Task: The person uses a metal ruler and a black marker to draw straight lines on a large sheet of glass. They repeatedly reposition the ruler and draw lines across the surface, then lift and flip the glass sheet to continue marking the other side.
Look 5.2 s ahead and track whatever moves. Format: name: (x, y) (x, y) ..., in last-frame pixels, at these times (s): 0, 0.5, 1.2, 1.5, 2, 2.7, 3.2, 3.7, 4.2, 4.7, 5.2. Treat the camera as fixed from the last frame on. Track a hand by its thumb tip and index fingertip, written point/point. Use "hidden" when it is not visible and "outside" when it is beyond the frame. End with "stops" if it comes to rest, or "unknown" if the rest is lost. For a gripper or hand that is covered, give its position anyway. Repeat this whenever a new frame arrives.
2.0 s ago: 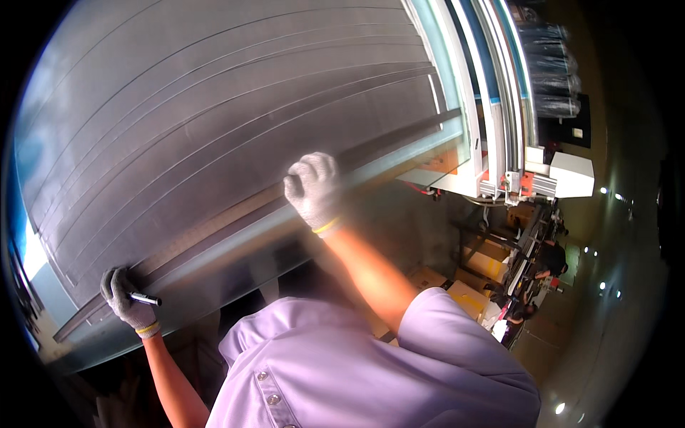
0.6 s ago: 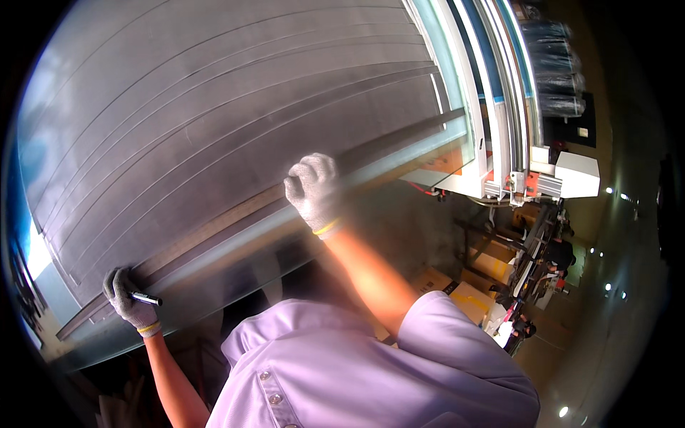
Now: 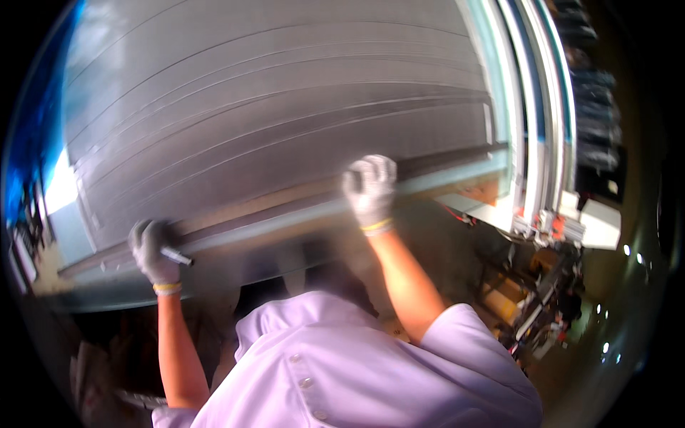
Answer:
black marker: (175, 256) (216, 236) (96, 229) (97, 229) (114, 217) (243, 172) (399, 144) (475, 135) (496, 134) (501, 136) (482, 135)
long metal ruler: (285, 201) (284, 187) stops
left hand: (162, 234)/(157, 224) (217, 239)/(200, 216) (155, 265)/(150, 266) (159, 265)/(152, 266) (153, 264)/(150, 268) (139, 263)/(142, 270) (126, 264)/(128, 269) (201, 247)/(203, 257) (197, 245)/(197, 256) (195, 245)/(196, 257) (220, 246)/(221, 259)
right hand: (350, 173)/(356, 169) (198, 256)/(190, 236) (94, 236)/(95, 231) (95, 235)/(96, 230) (110, 224)/(114, 220) (229, 173)/(236, 174) (390, 136)/(392, 139) (470, 126)/(470, 129) (494, 127)/(492, 129) (499, 128)/(497, 130) (484, 136)/(481, 126)

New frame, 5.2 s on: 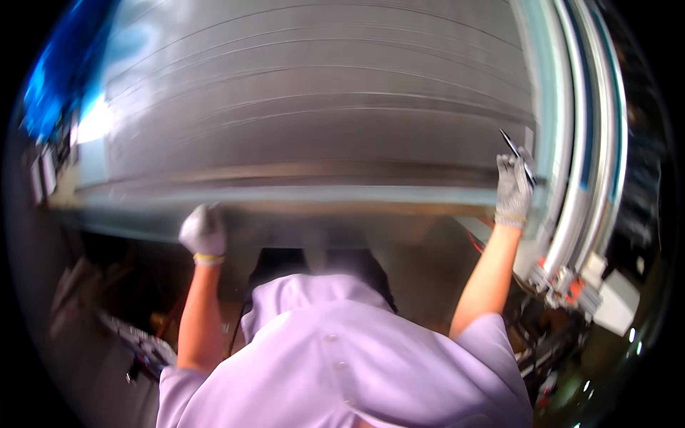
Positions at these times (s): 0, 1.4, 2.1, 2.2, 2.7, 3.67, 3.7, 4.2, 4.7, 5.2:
black marker: (518, 157) (202, 142) (486, 154) (508, 159) (538, 164) (430, 263) (424, 266) (324, 214) (225, 166) (210, 154)
long metal ruler: (310, 173) (310, 173) (310, 173) (310, 173) (310, 173) (310, 173) (310, 173) (310, 173) (240, 161) (228, 169)
left hand: (213, 203)/(211, 216) (171, 204)/(170, 211) (155, 199)/(155, 205) (163, 201)/(163, 208) (196, 202)/(192, 205) (343, 281)/(380, 223) (344, 283)/(379, 223) (304, 218)/(310, 194) (209, 186)/(207, 163) (198, 174)/(196, 161)
right hand: (520, 159)/(519, 147) (191, 146)/(196, 147) (478, 145)/(476, 150) (501, 149)/(498, 155) (536, 153)/(532, 160) (409, 277)/(407, 257) (402, 284)/(400, 261) (308, 234)/(307, 217) (334, 174)/(332, 153) (336, 164)/(334, 146)

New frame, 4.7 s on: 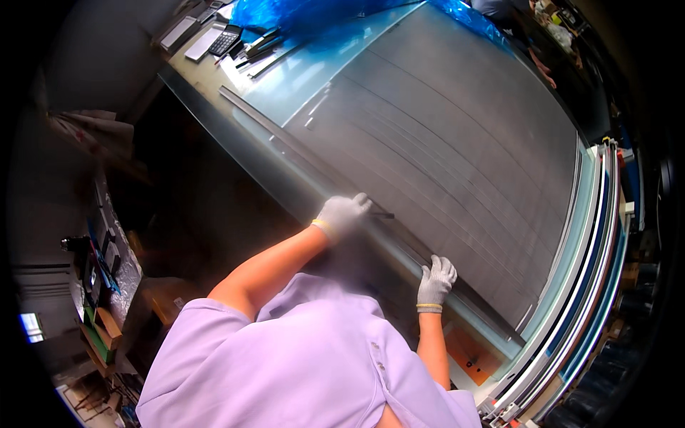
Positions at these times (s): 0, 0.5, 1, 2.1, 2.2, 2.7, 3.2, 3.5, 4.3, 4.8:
black marker: (377, 214) (378, 200) (353, 216) (266, 99) (262, 105) (270, 130) (287, 121) (294, 112) (349, 230) (357, 196)
long metal ruler: (377, 217) (365, 215) (345, 239) (343, 231) (343, 231) (343, 231) (343, 231) (343, 231) (385, 267) (422, 259)
large gray sheet: (441, 144) (441, 144) (441, 144) (419, 172) (417, 171) (429, 173) (432, 157) (436, 149) (429, 183) (429, 183)
left hand: (354, 215)/(367, 201) (356, 202)/(363, 194) (327, 213)/(332, 207) (278, 111)/(276, 116) (275, 115)/(274, 120) (278, 144)/(273, 146) (294, 133)/(287, 136) (301, 123)/(297, 126) (329, 224)/(350, 212) (347, 198)/(356, 192)
right hand: (423, 269)/(434, 256) (430, 264)/(439, 253) (413, 287)/(419, 285) (418, 257)/(392, 253) (434, 265)/(410, 258) (469, 277)/(465, 278) (474, 264)/(471, 263) (477, 257)/(474, 255) (431, 306)/(445, 296) (454, 275)/(460, 278)

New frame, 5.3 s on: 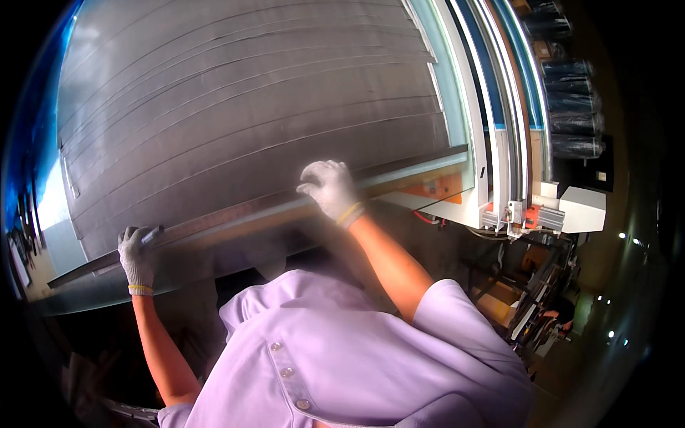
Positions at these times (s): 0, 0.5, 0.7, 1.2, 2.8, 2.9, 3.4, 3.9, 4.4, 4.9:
black marker: (151, 235) (161, 252) (171, 244) (179, 245) (159, 260) (155, 259) (154, 259) (157, 259) (160, 260) (177, 248)
long metal ruler: (259, 204) (253, 211) (214, 219) (213, 222) (269, 216) (270, 215) (268, 214) (265, 216) (264, 221) (229, 224)
right hand: (296, 189)/(309, 184) (323, 170)/(320, 167) (331, 169)/(329, 164) (337, 167)/(337, 161) (320, 173)/(323, 168) (318, 175)/(322, 170) (318, 174)/(322, 169) (318, 174)/(321, 168) (321, 172)/(323, 167) (335, 168)/(334, 163)

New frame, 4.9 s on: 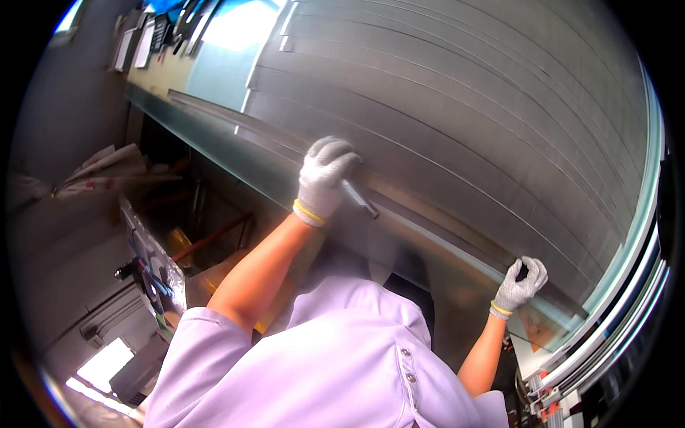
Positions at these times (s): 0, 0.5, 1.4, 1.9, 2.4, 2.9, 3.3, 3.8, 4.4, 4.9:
black marker: (359, 198) (362, 198) (394, 219) (286, 105) (260, 101) (325, 122) (402, 158) (468, 200) (365, 154) (358, 143)
left hand: (353, 165)/(355, 158) (356, 167)/(358, 158) (381, 205)/(391, 180) (291, 167)/(286, 163) (298, 177)/(291, 166) (292, 167)/(287, 164) (284, 161)/(282, 159) (276, 157)/(274, 154) (283, 160)/(280, 158) (285, 161)/(283, 158)
right hand: (521, 261)/(526, 258) (522, 260)/(527, 258) (364, 216)/(371, 189) (275, 109)/(277, 104) (250, 103)/(255, 100) (311, 120)/(316, 121) (384, 153)/(392, 155) (457, 191)/(460, 194) (346, 150)/(351, 141) (336, 144)/(342, 141)

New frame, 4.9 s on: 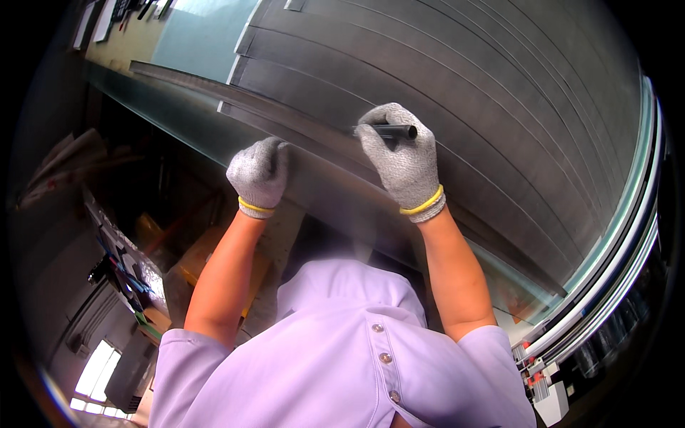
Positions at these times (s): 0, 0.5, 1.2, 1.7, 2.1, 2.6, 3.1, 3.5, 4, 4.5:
black marker: (386, 132) (504, 211) (546, 254) (563, 272) (569, 284) (570, 286) (558, 263) (497, 205) (486, 200) (538, 242)
left hand: (282, 144)/(280, 141) (268, 133)/(266, 131) (403, 209)/(422, 194) (411, 206)/(431, 191) (403, 201)/(415, 184) (405, 199)/(412, 182) (416, 212)/(439, 198) (422, 215)/(439, 199) (428, 220)/(443, 202) (416, 211)/(436, 197)
right hand: (359, 131)/(366, 128) (495, 202)/(494, 204) (543, 247)/(541, 248) (564, 267)/(560, 267) (571, 279)/(567, 278) (573, 281)/(570, 280) (557, 261)/(559, 255) (484, 203)/(490, 200) (471, 198)/(478, 195) (532, 239)/(533, 237)

